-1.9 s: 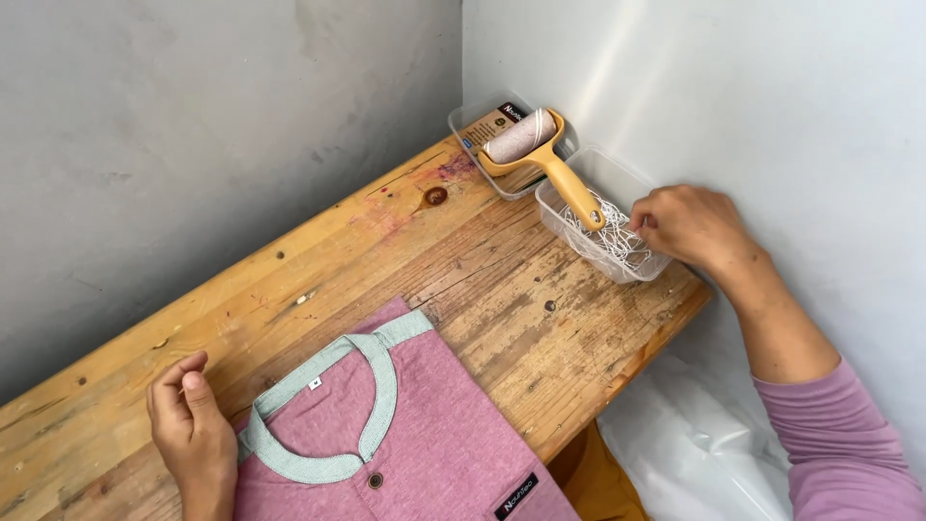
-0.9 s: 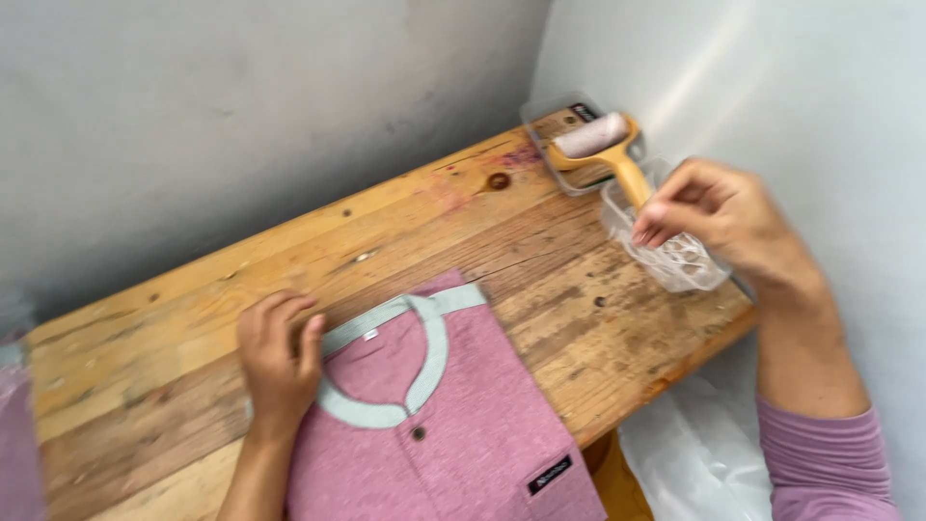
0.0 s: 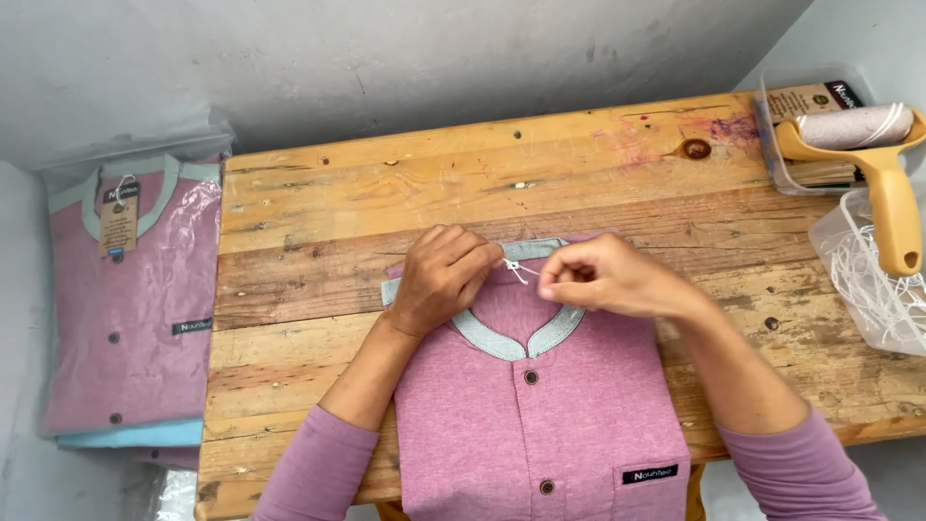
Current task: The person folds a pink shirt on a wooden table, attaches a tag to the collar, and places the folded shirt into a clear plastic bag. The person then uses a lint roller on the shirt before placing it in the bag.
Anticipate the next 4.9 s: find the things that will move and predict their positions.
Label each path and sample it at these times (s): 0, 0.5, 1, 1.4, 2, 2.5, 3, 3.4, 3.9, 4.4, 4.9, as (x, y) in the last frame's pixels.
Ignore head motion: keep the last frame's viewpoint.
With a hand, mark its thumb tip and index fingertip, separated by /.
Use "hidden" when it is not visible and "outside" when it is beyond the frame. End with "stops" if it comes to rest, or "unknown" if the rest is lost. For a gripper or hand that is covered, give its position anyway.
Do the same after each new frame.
white tag string: (524, 271) (523, 274) (519, 283) (538, 297) (529, 287) (552, 256) (519, 267) stops
left hand: (504, 260)/(502, 258) (499, 258)/(499, 261) (515, 273)/(520, 277) (519, 281)/(520, 270) (516, 286)/(515, 280) (516, 263)/(517, 254) (514, 272)/(514, 259) (514, 271)/(513, 261) (513, 271)/(510, 260) (498, 266)/(504, 253) (499, 268)/(505, 253)
right hand: (549, 292)/(548, 290) (555, 249)/(552, 228) (525, 257)/(518, 262) (516, 287)/(514, 238) (519, 291)/(514, 252) (543, 260)/(539, 256) (525, 266)/(529, 267) (521, 263)/(531, 274) (519, 264)/(528, 274) (526, 273)/(527, 257) (527, 270)/(532, 265)

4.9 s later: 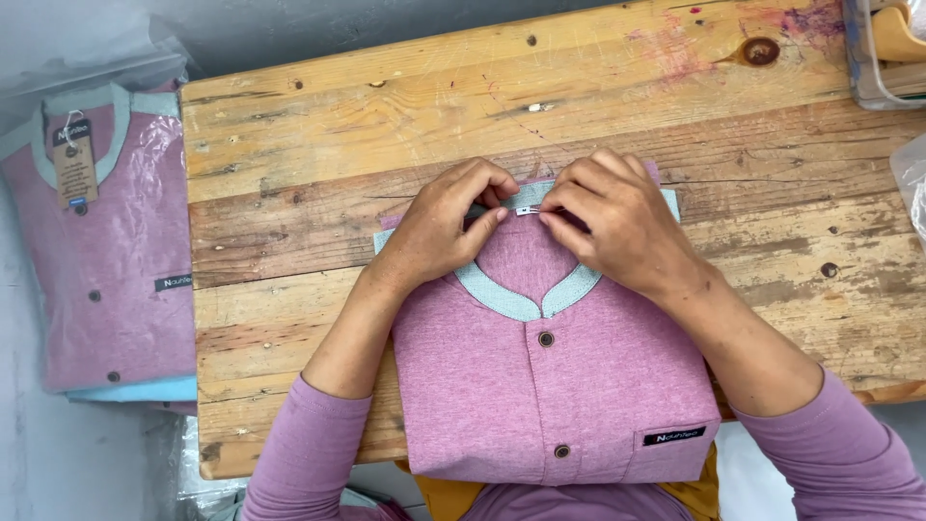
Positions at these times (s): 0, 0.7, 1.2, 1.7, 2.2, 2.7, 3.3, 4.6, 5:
white tag string: (532, 210) (522, 212) (536, 208) (532, 203) (549, 211) (553, 210) (550, 211) (506, 204) (521, 200)
brown and black cardboard hang tag: outside outside outside outside outside outside outside (518, 314) (518, 314)
left hand: (507, 213)/(514, 195) (505, 215)/(512, 196) (508, 221)/(498, 216) (491, 203)/(490, 202) (507, 218)/(524, 182) (513, 210)/(523, 189) (503, 208)/(512, 190) (500, 207)/(497, 203) (524, 201)/(525, 195)
right hand: (541, 214)/(547, 209) (538, 212)/(548, 208) (574, 209)/(581, 206) (567, 207)/(576, 204) (695, 80)/(694, 64) (845, 32)/outside outside (512, 209)/(515, 203) (519, 204)/(519, 197)

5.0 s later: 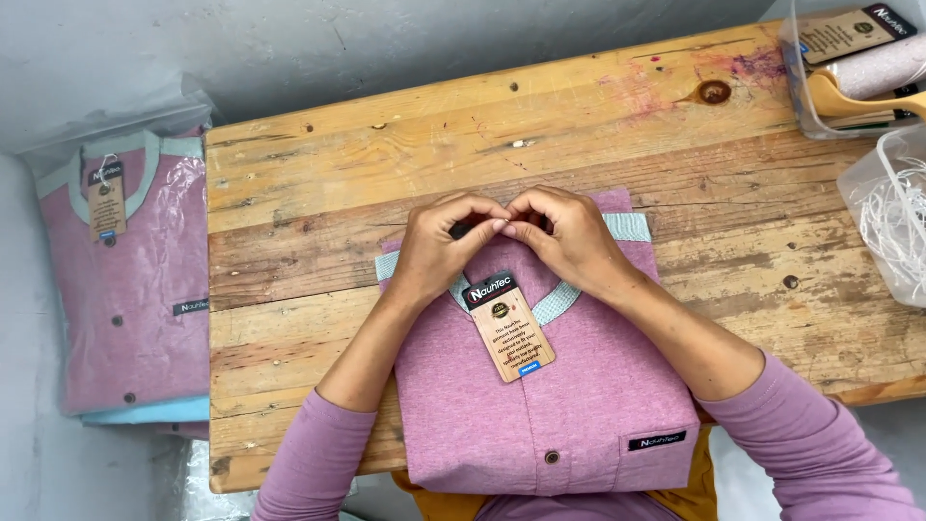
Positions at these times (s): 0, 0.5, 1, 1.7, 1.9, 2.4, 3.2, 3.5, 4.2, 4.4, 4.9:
brown and black cardboard hang tag: (508, 327) (508, 327) (508, 327) (467, 272) (482, 273) (491, 276) (489, 272) (472, 268) (481, 271) (482, 270) (498, 267)
left hand: (509, 224)/(509, 218) (498, 216)/(501, 215) (499, 219)/(499, 220) (472, 260)/(469, 237) (482, 257)/(471, 215) (491, 259)/(482, 222) (457, 231)/(474, 184) (481, 249)/(456, 163) (497, 237)/(492, 217) (497, 236)/(490, 218) (488, 215)/(499, 214)

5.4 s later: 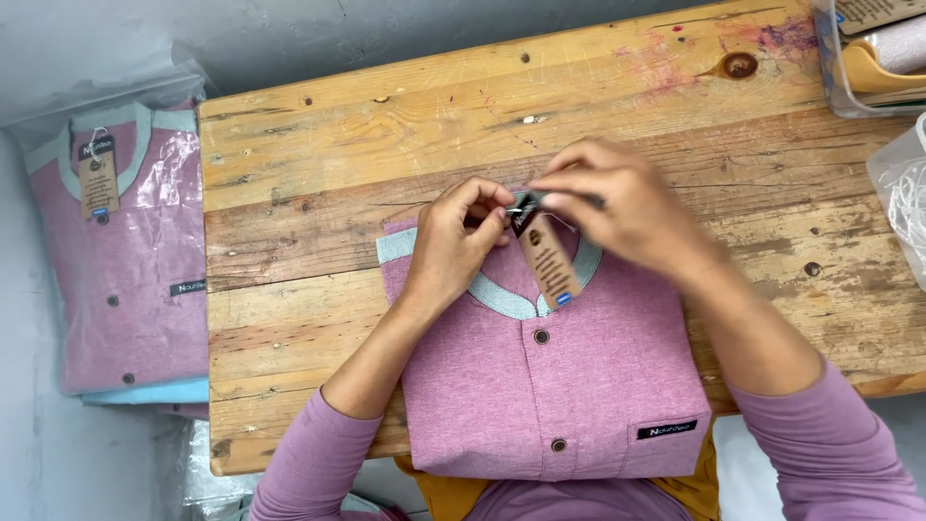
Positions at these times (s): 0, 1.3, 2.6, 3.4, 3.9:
white tag string: (515, 210) (537, 190) (554, 193) (555, 196) (528, 201)
brown and black cardboard hang tag: (544, 253) (527, 260) (531, 269) (529, 269) (523, 257)
left hand: (504, 215)/(510, 202) (518, 185)/(529, 170) (546, 209)/(548, 197) (542, 209)/(548, 187) (525, 202)/(523, 193)
right hand: (553, 199)/(546, 195) (561, 195)/(556, 193) (567, 191)/(572, 195) (580, 180)/(577, 184) (528, 214)/(537, 215)

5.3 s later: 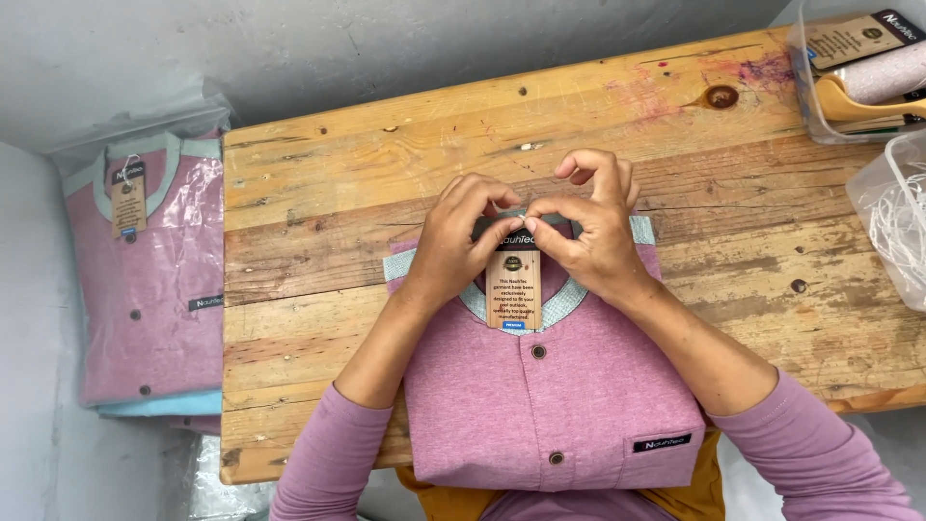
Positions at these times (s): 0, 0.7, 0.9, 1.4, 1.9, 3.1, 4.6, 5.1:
folded pink shirt with grey collar: (541, 360) (541, 360) (541, 360) (541, 360) (541, 360) (534, 324) (543, 310) (543, 310)
white tag string: (522, 219) (517, 223) (511, 217) (511, 221) (511, 221) (514, 188) stops
brown and black cardboard hang tag: (514, 281) (513, 281) (512, 281) (511, 281) (502, 283) (519, 249) (505, 242) (505, 242)
left hand: (520, 217)/(517, 207) (517, 213)/(514, 211) (498, 202)/(497, 197) (389, 213)/(394, 190) (426, 276)/(427, 255) (414, 206)/(390, 181) unknown
right hand: (526, 218)/(534, 215) (517, 229)/(528, 222) (518, 231)/(529, 227) (534, 273)/(512, 252) (508, 345)/(500, 306) (602, 187)/(621, 141) (863, 519)/outside (893, 514)/(895, 499)

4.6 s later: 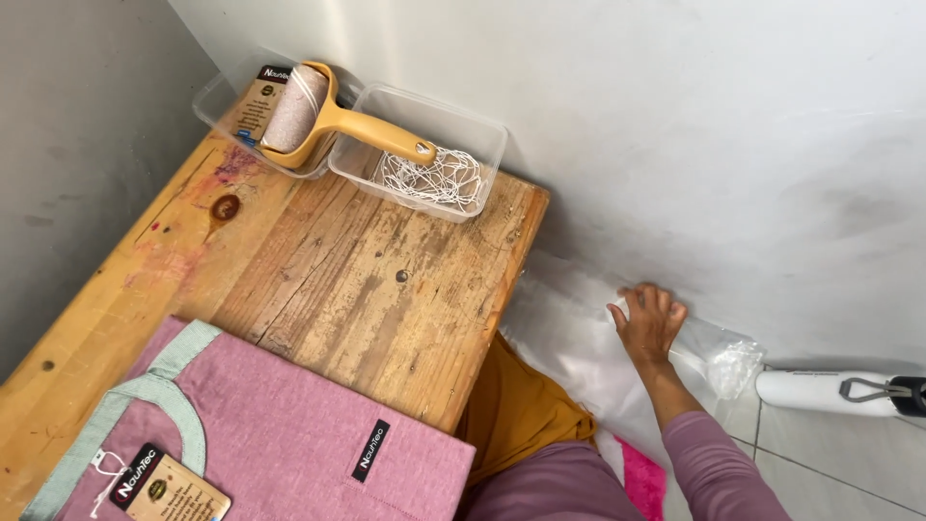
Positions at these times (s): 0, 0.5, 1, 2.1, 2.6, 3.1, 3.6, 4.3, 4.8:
clear plastic bag: (608, 347) (613, 350) (594, 315) (151, 518) outside outside outside outside outside
right hand: (616, 306)/(624, 296) (613, 297)/(604, 290) (612, 230)/(592, 240) outside (251, 494)/(251, 496) outside outside outside outside

